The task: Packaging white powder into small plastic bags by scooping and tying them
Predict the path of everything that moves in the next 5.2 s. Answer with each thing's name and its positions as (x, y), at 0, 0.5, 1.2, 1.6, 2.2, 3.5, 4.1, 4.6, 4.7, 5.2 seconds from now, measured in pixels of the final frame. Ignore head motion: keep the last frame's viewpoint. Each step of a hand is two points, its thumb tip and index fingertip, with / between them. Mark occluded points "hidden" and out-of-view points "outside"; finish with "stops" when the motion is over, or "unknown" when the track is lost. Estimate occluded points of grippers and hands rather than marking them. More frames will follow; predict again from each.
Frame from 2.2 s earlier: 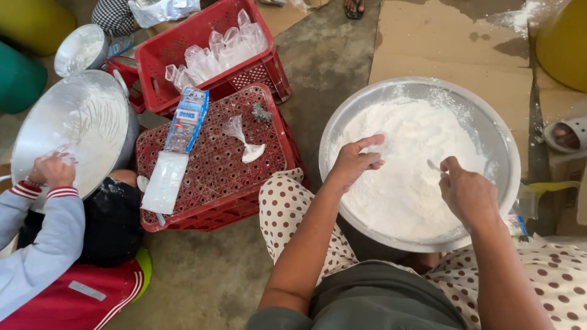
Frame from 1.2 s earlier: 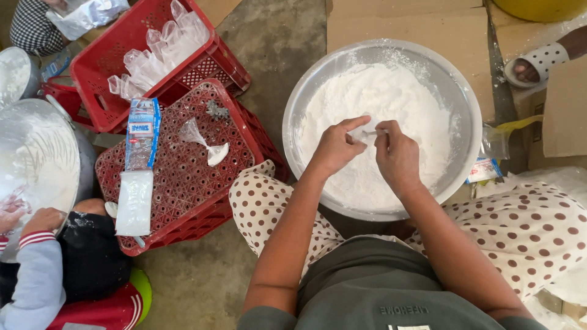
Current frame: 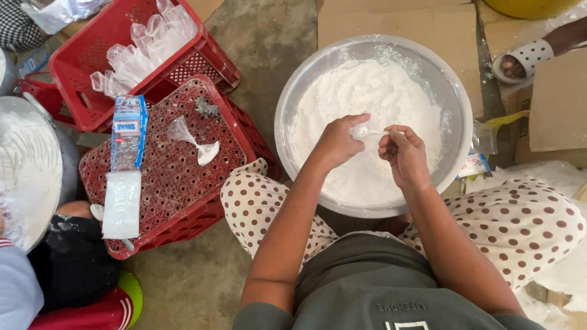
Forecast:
small spoon: (381, 133) (379, 131) (380, 132) (381, 132) (411, 131) hidden hidden hidden hidden hidden
small clear plastic bag: (363, 134) (358, 132) (359, 135) (359, 135) (354, 135) (385, 47) (391, 49) (408, 65) (390, 64) (371, 61)
left hand: (357, 151)/(368, 118) (353, 146)/(361, 116) (357, 147)/(364, 118) (358, 146)/(366, 116) (356, 148)/(362, 118) (388, 78)/(376, 26) (373, 87)/(375, 83) (394, 58)/(393, 57) (381, 52)/(378, 53) (361, 45)/(360, 41)
right hand: (394, 131)/(389, 129) (397, 129)/(391, 127) (393, 130)/(388, 128) (393, 130)/(387, 129) (433, 131)/(427, 128) (409, 24)/(406, 23) outside (394, 8)/(397, 4) (400, 5)/(399, 3) (387, 41)/(385, 42)

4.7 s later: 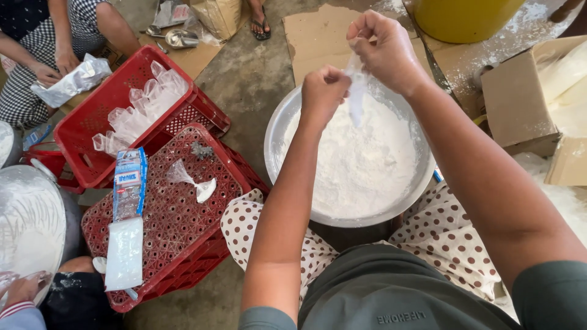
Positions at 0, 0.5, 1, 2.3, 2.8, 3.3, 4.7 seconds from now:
small clear plastic bag: (356, 90) (341, 89) (344, 84) (347, 88) (374, 71) (471, 78) outside
left hand: (346, 81)/(345, 82) (330, 78)/(328, 74) (330, 88)/(334, 82) (353, 101)/(362, 116) (383, 110)/(383, 125) (403, 116)/(407, 84) (363, 135)/(360, 123)
right hand: (355, 43)/(353, 41) (351, 72)/(350, 73) (365, 73)/(360, 69) unknown

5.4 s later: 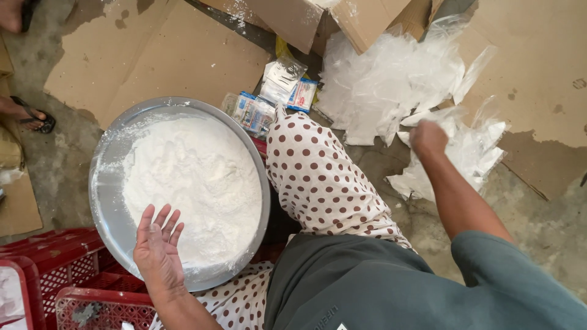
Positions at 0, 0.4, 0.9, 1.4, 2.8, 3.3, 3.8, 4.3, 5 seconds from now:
small clear plastic bag: hidden hidden hidden hidden (142, 239) (103, 282) (104, 310) (116, 297) (119, 298)
left hand: (157, 224)/(150, 207) (159, 233)/(153, 215) (160, 232)/(155, 213) (162, 230)/(156, 213) (177, 260)/(113, 258) (106, 302)/(91, 306) (71, 307)/(71, 305) (102, 297)/(92, 299) (90, 293)/(96, 290)
right hand: (419, 133)/(421, 136) (440, 109)/(440, 111) (396, 95)/(393, 77) (393, 124)/(381, 118) (138, 206)/(147, 204) (93, 240)/(109, 243) (75, 262)/(101, 271) (91, 273)/(97, 274) (87, 275)/(95, 280)

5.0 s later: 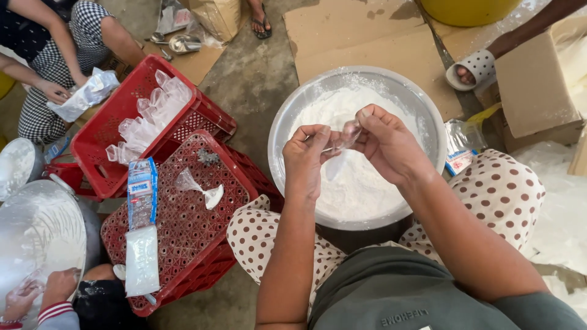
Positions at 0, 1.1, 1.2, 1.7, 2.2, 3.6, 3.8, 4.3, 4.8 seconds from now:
small spoon: hidden hidden hidden hidden hidden (374, 141) (348, 147) (344, 145) (363, 147)
small clear plastic bag: (340, 149) (333, 152) (330, 164) (326, 161) (326, 162) (329, 153) (335, 150) (337, 157) (349, 152)
left hand: (326, 130)/(325, 131) (315, 149)/(316, 151) (317, 151)/(315, 156) (313, 149)/(308, 149) (313, 161)/(314, 158) (329, 163)/(333, 137) (328, 161)/(338, 135) (332, 140)/(350, 142) (354, 136)/(357, 140)
right hand: (358, 117)/(358, 124) (337, 159)/(340, 161) (338, 160)/(338, 163) (329, 154)/(334, 155) (336, 145)/(339, 147) (392, 139)/(381, 139) (362, 140)/(353, 140) (349, 139)/(347, 144) (371, 138)/(362, 143)

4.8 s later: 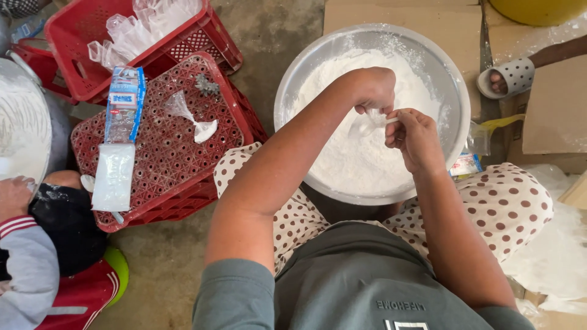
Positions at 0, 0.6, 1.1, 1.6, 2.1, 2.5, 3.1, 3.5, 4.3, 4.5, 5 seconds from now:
small spoon: (389, 121) (395, 117) (408, 110) (414, 126) hidden hidden hidden hidden hidden hidden hidden
small clear plastic bag: (371, 123) (373, 122) (382, 118) (368, 106) (384, 116) (379, 117) (355, 120) (350, 56) (315, 28) (283, 29) (378, 56)
left hand: (383, 107)/(384, 112) (374, 109)/(389, 110) (373, 114)/(389, 102) (354, 99)/(376, 91) (373, 101)/(394, 92) (380, 114)/(382, 85) (356, 133)/(361, 123) (334, 90)/(334, 99) (305, 69)/(311, 85) (292, 65)/(302, 84) (370, 90)/(373, 110)
right hand: (401, 114)/(390, 117) (410, 110)/(399, 112) (432, 104)/(419, 104) (440, 117)/(427, 120) (405, 106)/(394, 112) (392, 98)/(394, 98) (360, 100)/(354, 97) (369, 60)/(375, 44) (385, 9)/(366, 14) (392, 30)/(384, 26) (376, 60)/(368, 56)

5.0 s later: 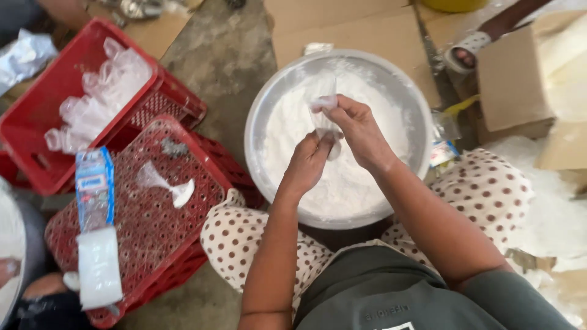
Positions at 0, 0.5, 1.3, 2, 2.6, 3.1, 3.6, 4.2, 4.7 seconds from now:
small clear plastic bag: (326, 110) (449, 106) (551, 142) outside outside outside stops
left hand: (328, 137)/(337, 152) (407, 139)/(416, 150) (475, 165)/(480, 174) (436, 134)/(442, 107) (353, 149)/(363, 130) (387, 161)/(388, 144) (403, 165)/(405, 147) (392, 169)/(396, 149) (399, 171)/(401, 153)
right hand: (326, 109)/(318, 107) (476, 101)/(455, 83) outside/(565, 74) outside outside outside (534, 257)/(534, 259) (510, 296)/(513, 288) (537, 289)/(534, 295)

